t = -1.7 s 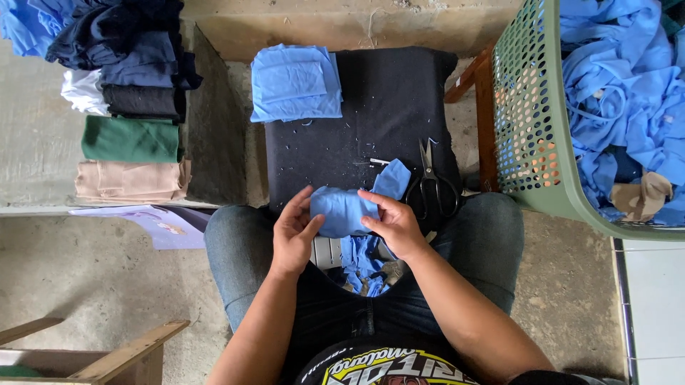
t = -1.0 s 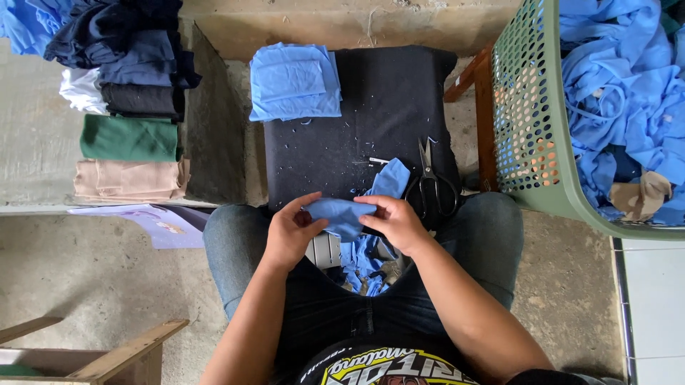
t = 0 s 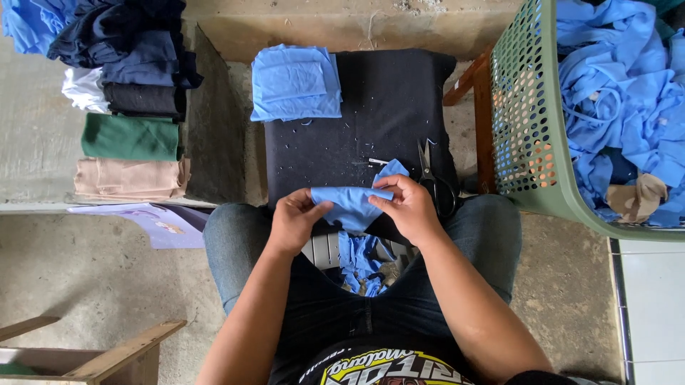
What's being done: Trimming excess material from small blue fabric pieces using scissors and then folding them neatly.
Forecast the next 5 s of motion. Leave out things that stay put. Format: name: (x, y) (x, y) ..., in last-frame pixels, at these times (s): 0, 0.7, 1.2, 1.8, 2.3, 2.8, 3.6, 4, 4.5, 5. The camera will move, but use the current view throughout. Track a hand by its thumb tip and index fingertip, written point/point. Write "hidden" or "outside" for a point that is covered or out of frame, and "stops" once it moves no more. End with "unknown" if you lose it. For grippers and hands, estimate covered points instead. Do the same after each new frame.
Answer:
small blue fabric piece: (350, 205) (353, 204) (347, 205) (345, 202) (346, 206) (348, 207) (345, 223) (351, 221) (354, 221) (348, 219)
left hand: (333, 204)/(329, 203) (324, 201)/(325, 183) (326, 216)/(322, 187) (322, 203)/(318, 187) (325, 202)/(324, 197) (330, 209)/(329, 192) (333, 219)/(342, 202) (336, 216)/(340, 194) (337, 214)/(346, 206) (334, 219)/(331, 200)
right hand: (370, 198)/(375, 185) (372, 189)/(378, 160) (368, 209)/(365, 187) (367, 208)/(363, 190) (367, 204)/(368, 196) (367, 201)/(366, 170) (346, 224)/(350, 216) (354, 212)/(356, 201) (360, 208)/(360, 196) (358, 210)/(357, 203)

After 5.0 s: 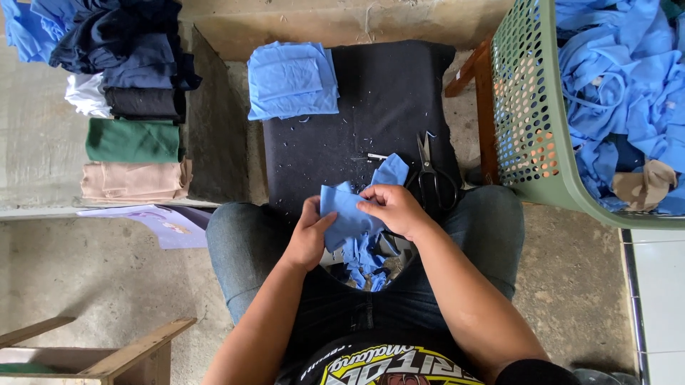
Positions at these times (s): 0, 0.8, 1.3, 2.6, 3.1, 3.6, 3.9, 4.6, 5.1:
small blue fabric piece: (347, 215) (329, 213) (336, 212) (342, 155) (327, 182) (314, 173) (315, 181) stops
black-handled scissors: (427, 172) (427, 168) (428, 176) (428, 131) (402, 181) (358, 218) (348, 211) stops
left hand: (333, 215)/(330, 196) (332, 222)/(328, 202) (340, 217)/(338, 196) (340, 170)/(325, 132) (319, 191)/(312, 170) (318, 181)/(305, 156) (323, 186)/(310, 163) (328, 190)/(319, 174) (329, 190)/(321, 173)
right hand: (357, 205)/(355, 199) (416, 190)/(423, 179) (417, 194)/(439, 175) (396, 166)/(410, 119) (388, 198)/(401, 177) (361, 225)/(359, 224) (347, 223)/(346, 214) (342, 227)/(344, 216) (341, 225)/(342, 220)

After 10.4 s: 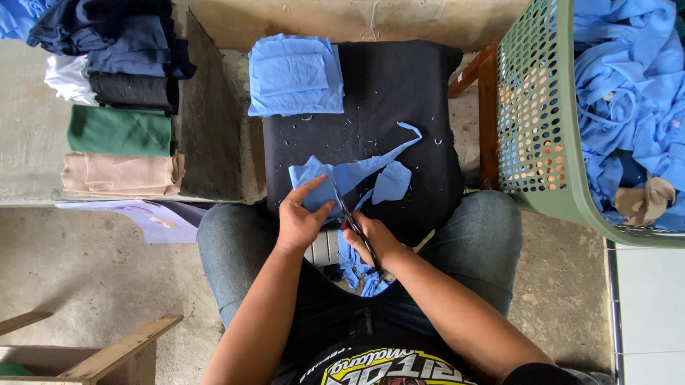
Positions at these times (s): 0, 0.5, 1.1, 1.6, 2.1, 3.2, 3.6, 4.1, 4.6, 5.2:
small blue fabric piece: (317, 187) (324, 190) (330, 193) stops
left hand: (334, 206)/(325, 179) (340, 209)/(333, 182) (345, 213)/(340, 186) (346, 215)/(343, 188) (343, 213)/(338, 185) stops
right hand: (341, 232)/(345, 231) (348, 221)/(349, 229) (349, 220)/(354, 223) (348, 217)/(355, 222) stops

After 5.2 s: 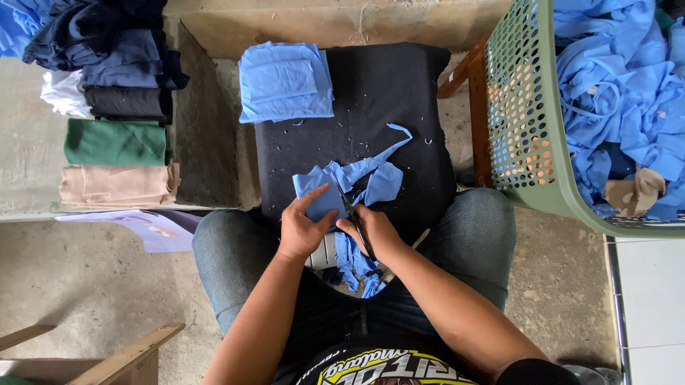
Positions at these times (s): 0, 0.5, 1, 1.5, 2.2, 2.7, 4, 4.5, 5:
black-handled scissors: (353, 218) (354, 213) (356, 220) (354, 216) (353, 213) (354, 213) (366, 208) (357, 223) (412, 178)
left hand: (335, 213)/(327, 185) (336, 214)/(329, 186) (336, 215)/(332, 187) (336, 215)/(331, 187) (334, 213)/(328, 185) (336, 216)/(331, 188) (328, 206)/(314, 178) (326, 204)/(308, 174) (311, 203)/(306, 174)
right hand: (335, 220)/(350, 223) (339, 219)/(349, 224) (337, 218)/(348, 224) (338, 217)/(349, 224) (338, 218)/(350, 225) (338, 218)/(349, 225) (347, 214)/(355, 213) (339, 227)/(350, 223) (399, 195)/(429, 171)

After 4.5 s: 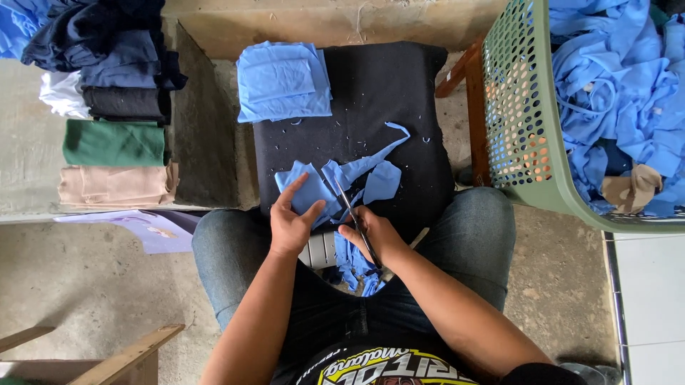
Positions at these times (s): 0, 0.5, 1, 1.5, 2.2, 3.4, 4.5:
small blue fabric piece: (307, 192) (308, 194) (319, 195) (327, 197) (342, 215) (311, 171) (277, 83)
black-handled scissors: (355, 221) (410, 177) stops
left hand: (324, 203)/(306, 173) (309, 202)/(305, 173) (322, 209)/(315, 176) (327, 212)/(320, 180) (336, 216)/(339, 187) (285, 165)/(291, 167) (275, 129)/(262, 79)
right hand: (337, 226)/(349, 222) (397, 193)/(427, 169) (375, 197)/(379, 190) (341, 221)/(342, 219) (351, 213)/(355, 209) (331, 163)/(333, 162) (295, 124)/(282, 73)

